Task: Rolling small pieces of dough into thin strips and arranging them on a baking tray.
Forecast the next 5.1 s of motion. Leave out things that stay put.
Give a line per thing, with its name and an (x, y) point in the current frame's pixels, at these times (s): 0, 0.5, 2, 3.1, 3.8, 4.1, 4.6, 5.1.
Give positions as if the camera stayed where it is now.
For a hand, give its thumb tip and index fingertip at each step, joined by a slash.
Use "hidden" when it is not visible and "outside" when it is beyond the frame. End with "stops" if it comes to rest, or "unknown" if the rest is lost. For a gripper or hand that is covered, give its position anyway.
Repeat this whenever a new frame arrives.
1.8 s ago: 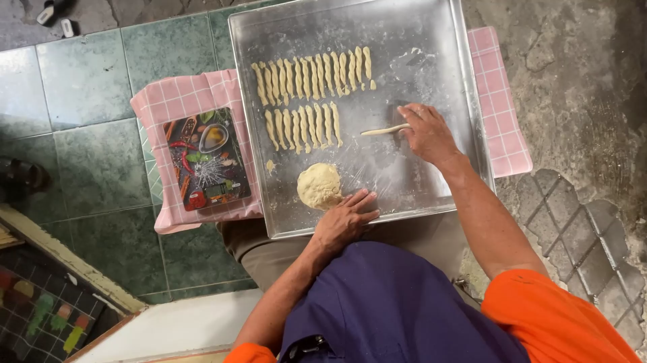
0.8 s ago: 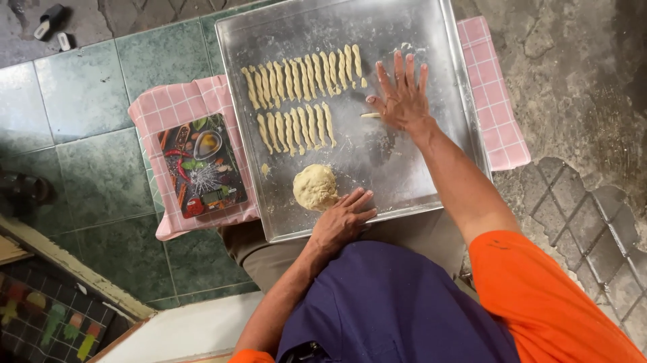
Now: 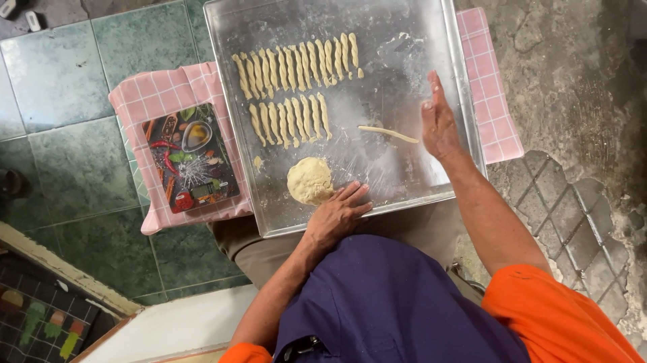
thin dough strip: (389, 132) hidden (377, 161) (352, 173) (351, 175) (345, 177) (344, 180) (350, 179)
left hand: (369, 219)/(374, 206) (368, 219)/(376, 204) (344, 164)/(349, 144) (352, 182)/(345, 161) (342, 179)/(341, 164) (337, 179)/(334, 163) (335, 178)/(334, 164) (333, 180)/(339, 171)
right hand: (429, 102)/(432, 74) (341, 100)/(348, 57) (379, 161)/(378, 158) (361, 170)/(360, 164) (361, 170)/(357, 164) (360, 171)/(357, 169) (357, 184)/(355, 173) (361, 171)/(361, 168)

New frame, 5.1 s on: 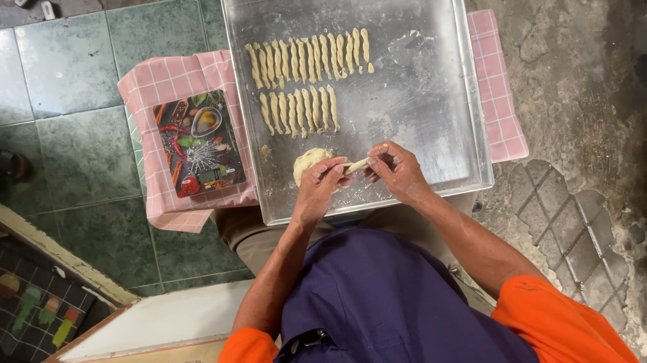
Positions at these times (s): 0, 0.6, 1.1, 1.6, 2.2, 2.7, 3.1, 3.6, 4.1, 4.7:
thin dough strip: (357, 165) (357, 164) (355, 169) (355, 185) (355, 173) (351, 175) stops
left hand: (340, 167)/(345, 159) (340, 169)/(341, 163) (340, 173)/(343, 168) (351, 173)/(363, 186) (348, 177)/(354, 170) (342, 176)/(351, 174) (349, 188)/(349, 173) (344, 184)/(343, 174) (343, 187)/(345, 176) (340, 185)/(339, 178)
right hand: (368, 159)/(368, 156) (366, 169)/(365, 156) (368, 165)/(367, 158) (365, 178)/(357, 178) (366, 174)/(360, 166) (364, 176)/(356, 173) (366, 175)/(363, 167) (365, 175)/(361, 168) (366, 175)/(363, 169) (365, 170)/(362, 165)

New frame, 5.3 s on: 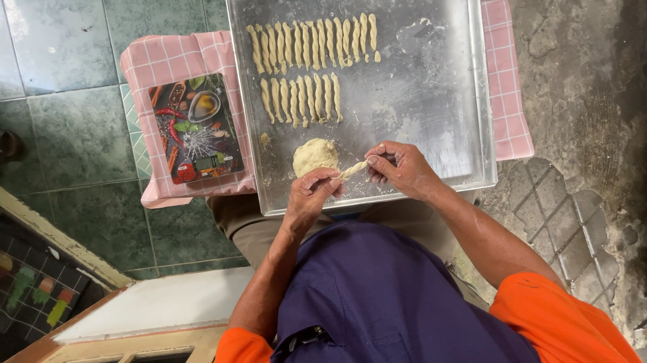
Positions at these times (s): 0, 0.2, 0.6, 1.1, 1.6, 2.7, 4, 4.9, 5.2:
thin dough strip: (353, 169) (353, 168) (348, 168) (354, 164) (357, 139) (342, 95) stops
left hand: (338, 180)/(339, 174) (335, 178)/(338, 171) (322, 171)/(333, 167) (348, 181)/(339, 171) (352, 162)/(348, 157) (344, 126)/(346, 121) (349, 134)/(344, 114) (350, 115)/(341, 94) (352, 118)/(343, 99)
right hand: (368, 157)/(364, 161) (369, 156)/(364, 157) (365, 166)/(361, 158) (366, 150)/(364, 146) (365, 126)/(365, 124) (340, 71)/(341, 75) (345, 78)/(342, 76) stops

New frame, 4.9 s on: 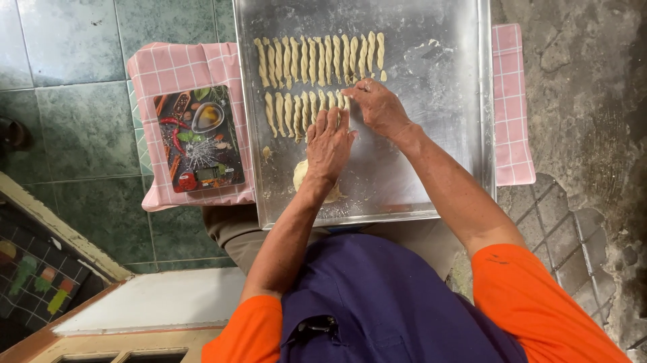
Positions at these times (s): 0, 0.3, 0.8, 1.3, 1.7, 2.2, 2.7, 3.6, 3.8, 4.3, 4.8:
left hand: (354, 133)/(345, 112) (355, 135)/(348, 116) (351, 154)/(346, 136) (351, 154)/(345, 138) (345, 145)/(339, 133) (338, 148)/(349, 132) (340, 151)/(349, 133) (338, 151)/(348, 133) (337, 157)/(344, 139) (337, 143)/(346, 122) (340, 144)/(347, 124)
right hand: (356, 96)/(347, 95) (355, 93)/(346, 96) (358, 101)/(351, 103) (356, 130)/(355, 128) (351, 130)/(351, 129) (358, 141)/(356, 131) (366, 137)/(360, 128) (370, 157)/(352, 144) (368, 156)/(355, 152) (363, 145)/(357, 119) (363, 133)/(353, 119)

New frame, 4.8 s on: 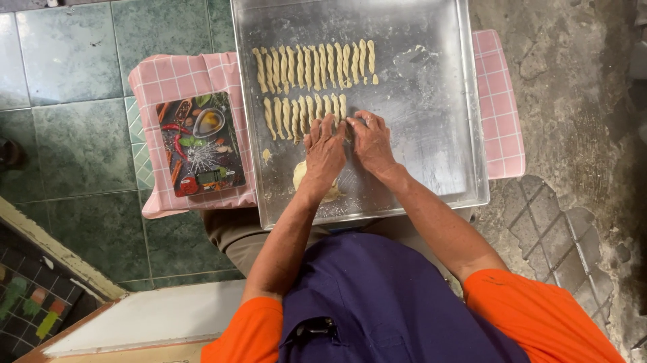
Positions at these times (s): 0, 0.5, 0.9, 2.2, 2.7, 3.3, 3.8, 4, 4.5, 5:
left hand: (336, 144)/(343, 125) (319, 159)/(326, 137) (309, 181)/(316, 162) (298, 188)/(299, 167) (300, 188)/(301, 168) (300, 186)/(301, 168) (325, 200)/(327, 181) stops
right hand: (358, 133)/(348, 120) (358, 115)/(352, 111) (360, 142)/(350, 137) (358, 120)/(343, 111) (347, 107)/(346, 105) (358, 110)/(352, 107) (334, 193)/(332, 182) (337, 198)/(333, 183) (338, 190)/(334, 189) (339, 195)/(333, 188)

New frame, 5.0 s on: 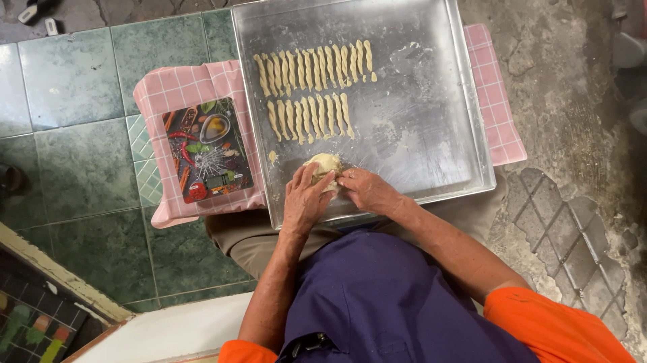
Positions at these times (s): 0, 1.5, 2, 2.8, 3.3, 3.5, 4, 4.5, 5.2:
small dough piece: hidden hidden hidden (357, 163) (332, 187) (280, 168) (213, 154) (205, 152) (205, 152)
left hand: (334, 195)/(333, 176) (335, 195)/(333, 176) (334, 196)/(333, 177) (330, 190)/(328, 174) (332, 190)/(332, 184) (282, 173)/(287, 170) (200, 144)/(210, 149) (200, 190)/(203, 181) (325, 196)/(323, 189)
right hand: (346, 191)/(340, 184) (345, 186)/(341, 184) (349, 183)/(346, 183) (360, 165)/(358, 164) (334, 182)/(332, 179) (346, 174)/(343, 173) (350, 168)/(350, 167) (339, 192)/(341, 181) (345, 188)/(343, 186)

